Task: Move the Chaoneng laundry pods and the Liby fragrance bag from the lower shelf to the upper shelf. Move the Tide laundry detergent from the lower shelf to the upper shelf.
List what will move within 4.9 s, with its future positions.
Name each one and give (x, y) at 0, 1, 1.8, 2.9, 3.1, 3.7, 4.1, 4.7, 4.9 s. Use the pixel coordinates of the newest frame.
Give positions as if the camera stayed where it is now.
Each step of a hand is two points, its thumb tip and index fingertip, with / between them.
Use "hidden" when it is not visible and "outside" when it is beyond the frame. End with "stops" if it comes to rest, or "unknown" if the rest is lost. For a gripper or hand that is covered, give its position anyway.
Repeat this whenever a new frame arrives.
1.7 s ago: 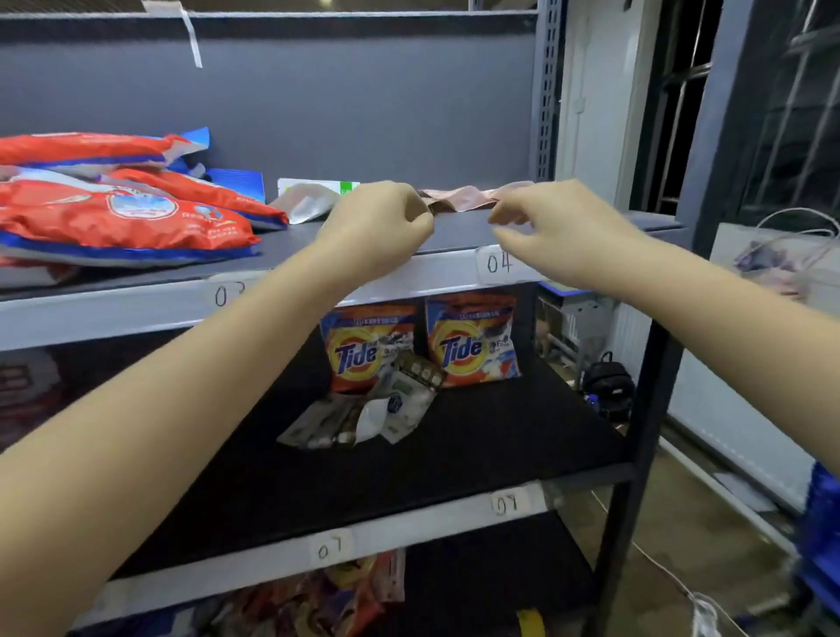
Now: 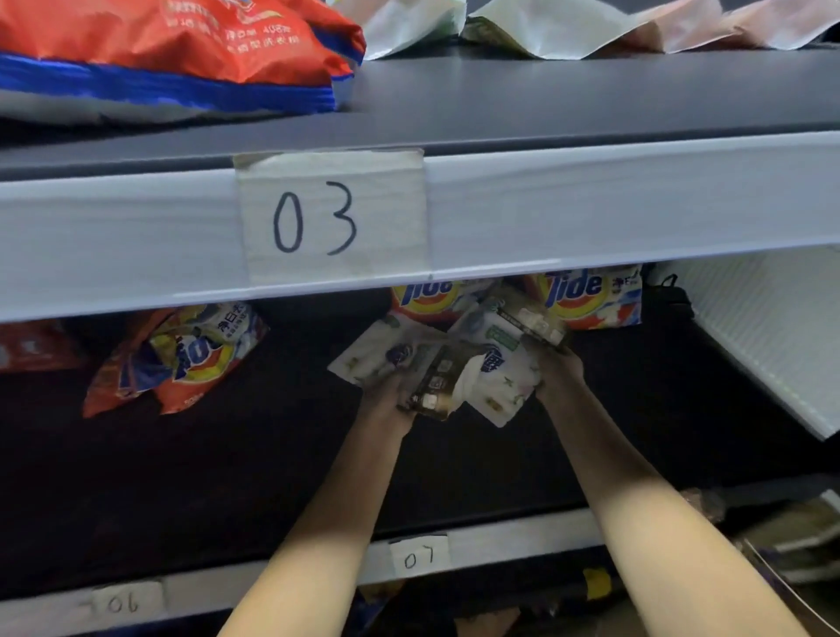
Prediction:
white and gold Chaoneng laundry pod pouch: (407, 365) (537, 573) hidden (491, 18) stops
white and gold Chaoneng laundry pod pouch: (505, 349) (755, 539) hidden (663, 41) stops
orange Tide detergent bag: (588, 294) (588, 294) (588, 294) (588, 294) (588, 294) (588, 294) (588, 294) (591, 295) (597, 310)
left hand: (410, 365)/(407, 363) (505, 564)/(504, 528) unknown
right hand: (517, 339)/(525, 335) (788, 540)/(791, 517) unknown

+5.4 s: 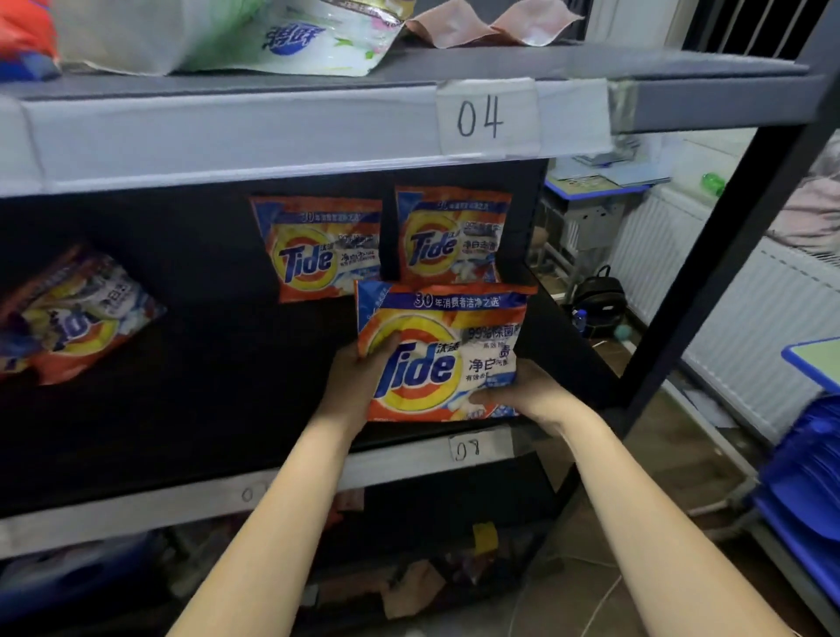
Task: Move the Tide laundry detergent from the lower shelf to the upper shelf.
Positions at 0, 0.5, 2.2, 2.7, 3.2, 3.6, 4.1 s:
orange Tide detergent bag: (440, 351) (196, 439) outside outside stops
left hand: (400, 335)/(403, 335) (107, 397)/(128, 399) outside unknown
right hand: (467, 397)/(465, 362) (281, 476)/(274, 447) unknown

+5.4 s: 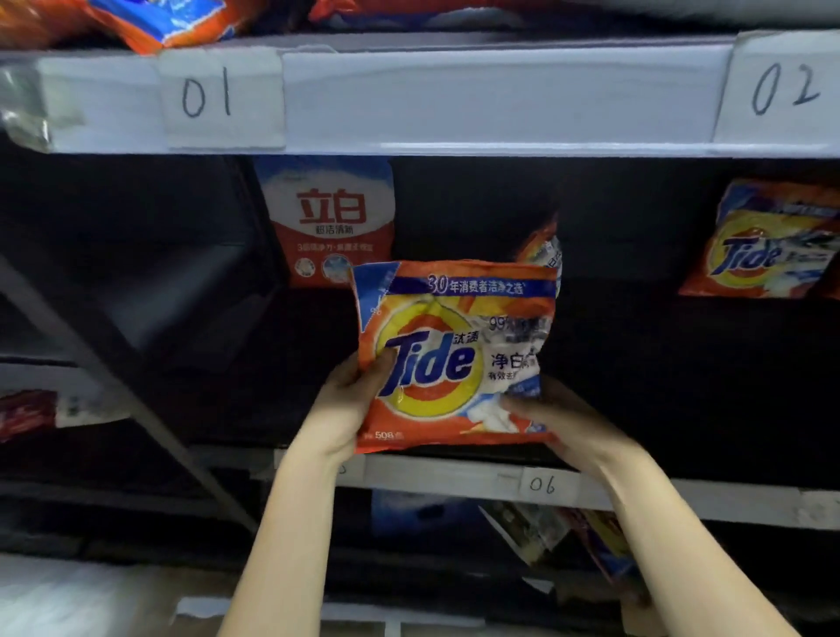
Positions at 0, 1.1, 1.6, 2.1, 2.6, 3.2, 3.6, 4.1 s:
orange Tide detergent bag: (453, 355) hidden outside outside outside outside outside hidden
orange Tide detergent bag: (542, 244) (542, 244) (542, 244) (542, 244) (542, 244) (542, 244) (542, 244) (544, 271)

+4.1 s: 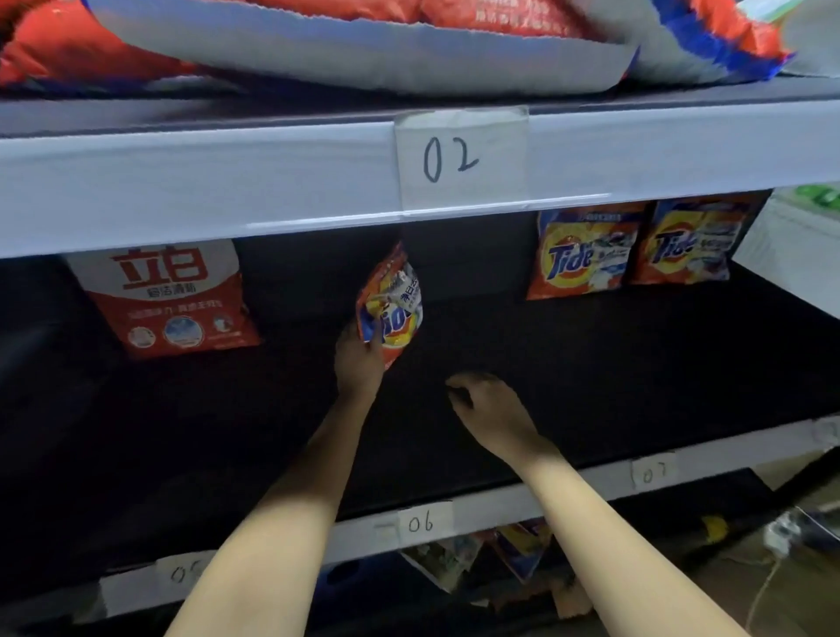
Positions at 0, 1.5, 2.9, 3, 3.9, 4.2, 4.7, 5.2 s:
orange Tide detergent bag: (391, 306) (403, 506) outside outside outside stops
red, white and blue Liby bag: (171, 292) (171, 292) (171, 292) (171, 292) (171, 292) (171, 292) (138, 296) (159, 298)
left hand: (381, 319)/(373, 316) (362, 517)/(344, 495) outside outside outside/(22, 529) (92, 498)/(110, 482) (114, 333)/(129, 341) (147, 319)/(155, 318)
right hand: (451, 385)/(443, 374) (459, 547)/(461, 505) outside outside (161, 526)/(154, 451) (254, 464)/(256, 436) (230, 401)/(237, 381) (255, 394)/(261, 378)

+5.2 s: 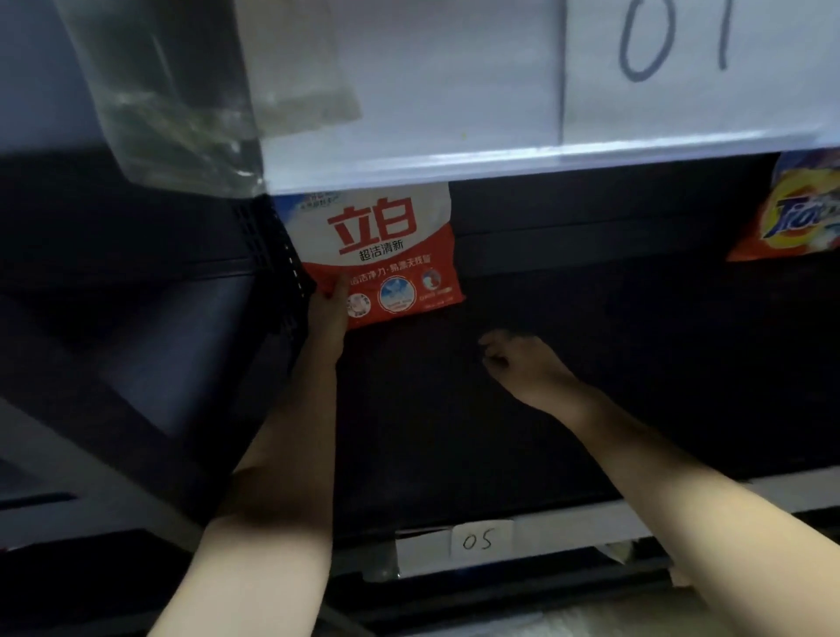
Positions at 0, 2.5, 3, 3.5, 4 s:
red, white and blue Liby bag: (377, 247) outside outside outside outside
left hand: (349, 270)/(343, 271) outside outside unknown
right hand: (483, 355)/(475, 338) outside outside unknown

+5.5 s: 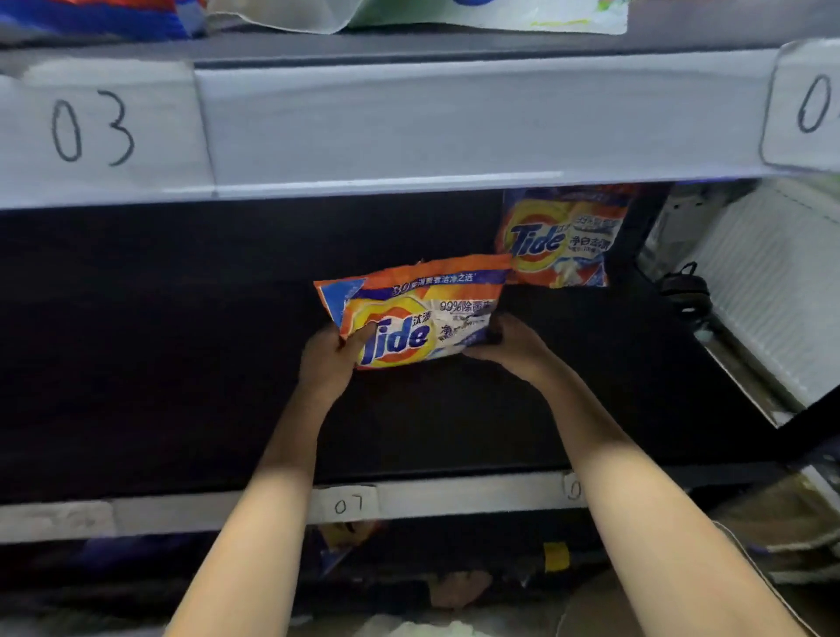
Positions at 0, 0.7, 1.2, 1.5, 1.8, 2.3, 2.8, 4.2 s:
orange Tide detergent bag: (415, 313) (225, 471) hidden hidden hidden outside hidden hidden
left hand: (373, 323)/(371, 328) (113, 472)/(128, 468) unknown
right hand: (464, 353)/(469, 321) (308, 468)/(300, 462) unknown

